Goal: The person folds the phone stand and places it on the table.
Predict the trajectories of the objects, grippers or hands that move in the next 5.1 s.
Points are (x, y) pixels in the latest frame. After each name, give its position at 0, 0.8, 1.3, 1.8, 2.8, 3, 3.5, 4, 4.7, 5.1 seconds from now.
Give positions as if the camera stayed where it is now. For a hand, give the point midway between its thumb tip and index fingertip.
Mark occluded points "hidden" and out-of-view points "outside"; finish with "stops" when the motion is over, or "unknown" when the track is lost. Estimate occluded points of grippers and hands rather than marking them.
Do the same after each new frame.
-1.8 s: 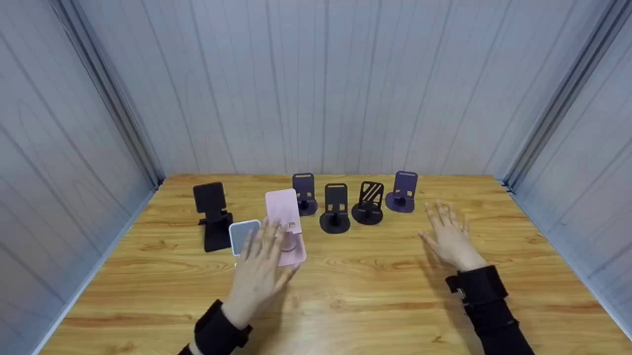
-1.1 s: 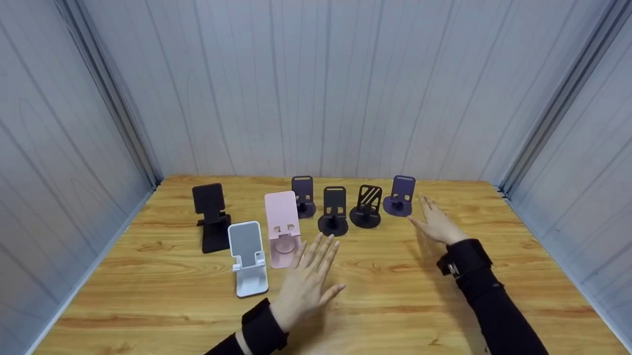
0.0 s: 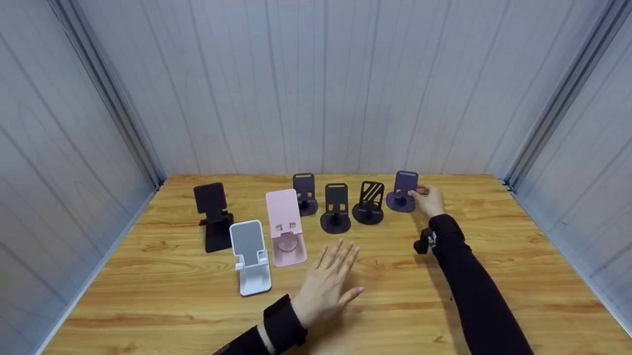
purple phone stand: (403, 192) (408, 198) (409, 213) (395, 219) (378, 227) (377, 227) (376, 229) stops
left hand: (356, 266) (351, 259) (350, 249) (352, 226) (358, 230) (355, 230) (355, 229) (356, 231) (357, 224) (356, 223)
right hand: (411, 188) (414, 193) (417, 209) (404, 213) (387, 221) (387, 222) (387, 225) (387, 224) (388, 232) (382, 236)

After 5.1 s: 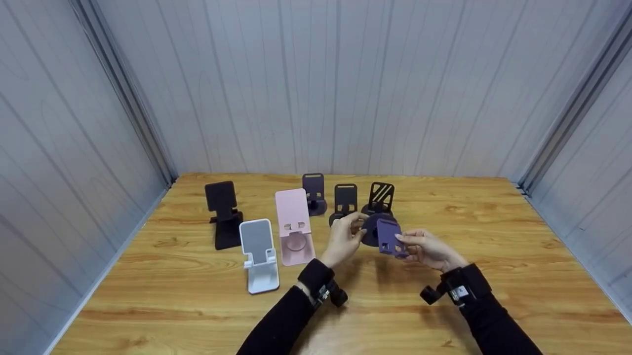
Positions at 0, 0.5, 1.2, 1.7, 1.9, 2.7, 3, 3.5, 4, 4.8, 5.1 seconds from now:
purple phone stand: (385, 234) (386, 232) (384, 225) (383, 231) (382, 234) (381, 237) (380, 238) (379, 240) (380, 240) (403, 228) (410, 230)
left hand: (365, 224) (367, 223) (367, 221) (369, 221) (372, 225) (373, 232) (373, 235) (372, 237) (372, 235) (374, 215) (375, 221)
right hand: (391, 238) (394, 236) (392, 219) (391, 226) (388, 228) (384, 232) (383, 233) (381, 236) (382, 235) (405, 221) (413, 224)

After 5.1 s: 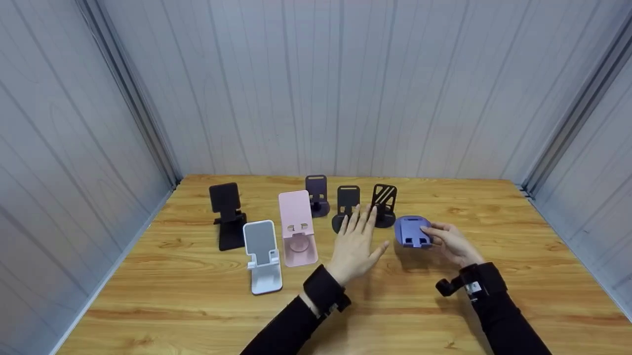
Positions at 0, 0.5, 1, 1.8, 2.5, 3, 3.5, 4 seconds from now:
purple phone stand: (413, 232) (430, 231) (443, 230) (443, 230) (442, 231) (441, 231) (434, 232) hidden
left hand: (377, 222) (365, 232) (356, 233) (353, 232) unknown
right hand: (416, 226) (436, 224) (451, 221) (450, 222) (449, 226) (445, 217) (428, 202) (406, 198)

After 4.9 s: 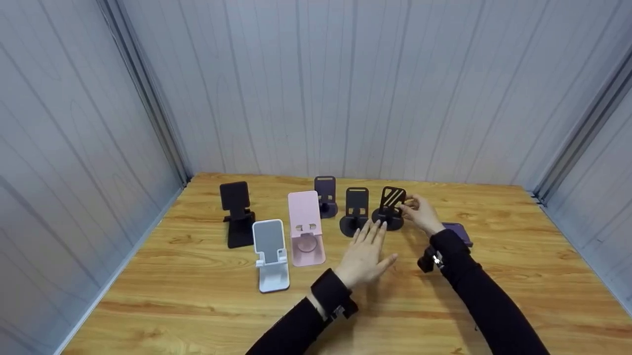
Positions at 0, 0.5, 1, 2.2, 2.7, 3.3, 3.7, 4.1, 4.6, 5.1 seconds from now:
black phone stand with diagonal slots: (389, 208) (394, 211) (402, 208) (391, 221) (388, 226) stops
left hand: (388, 237) (383, 234) (375, 225) (369, 225) (367, 229) (365, 222) stops
right hand: (398, 201) (401, 204) (411, 200) (403, 212) (398, 215) (395, 219) (394, 223) (394, 224) (396, 224) (403, 211)

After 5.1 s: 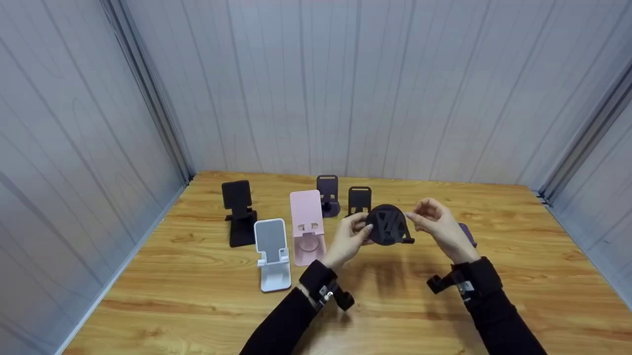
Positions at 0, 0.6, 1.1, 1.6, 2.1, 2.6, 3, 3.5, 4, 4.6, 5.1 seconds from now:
black phone stand with diagonal slots: (388, 225) (385, 225) (383, 229) (384, 231) (384, 233) (384, 233) (390, 229) (400, 225) (412, 225) (417, 231) (417, 232)
right hand: (406, 211) (398, 217) (393, 222) (388, 226) (391, 227) (390, 228) (397, 222) (410, 217) (423, 219) (427, 221) (426, 225)

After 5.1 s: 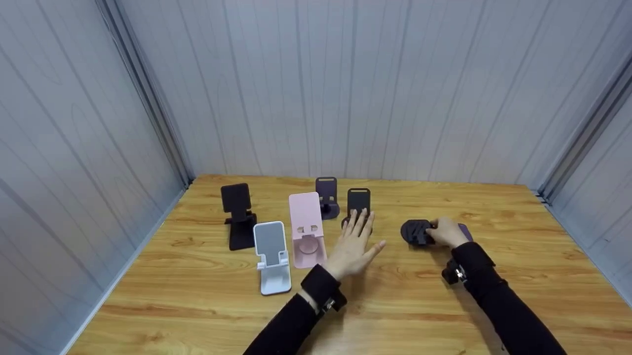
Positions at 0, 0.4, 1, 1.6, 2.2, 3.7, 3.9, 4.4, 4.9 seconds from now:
black round-base phone stand: (358, 202) (358, 202) (358, 202) (358, 202) (361, 212) (382, 208) (388, 210) (394, 215) (398, 219)
right hand: (426, 226) (426, 231) (415, 215) (406, 219) (403, 224) (404, 227) stops

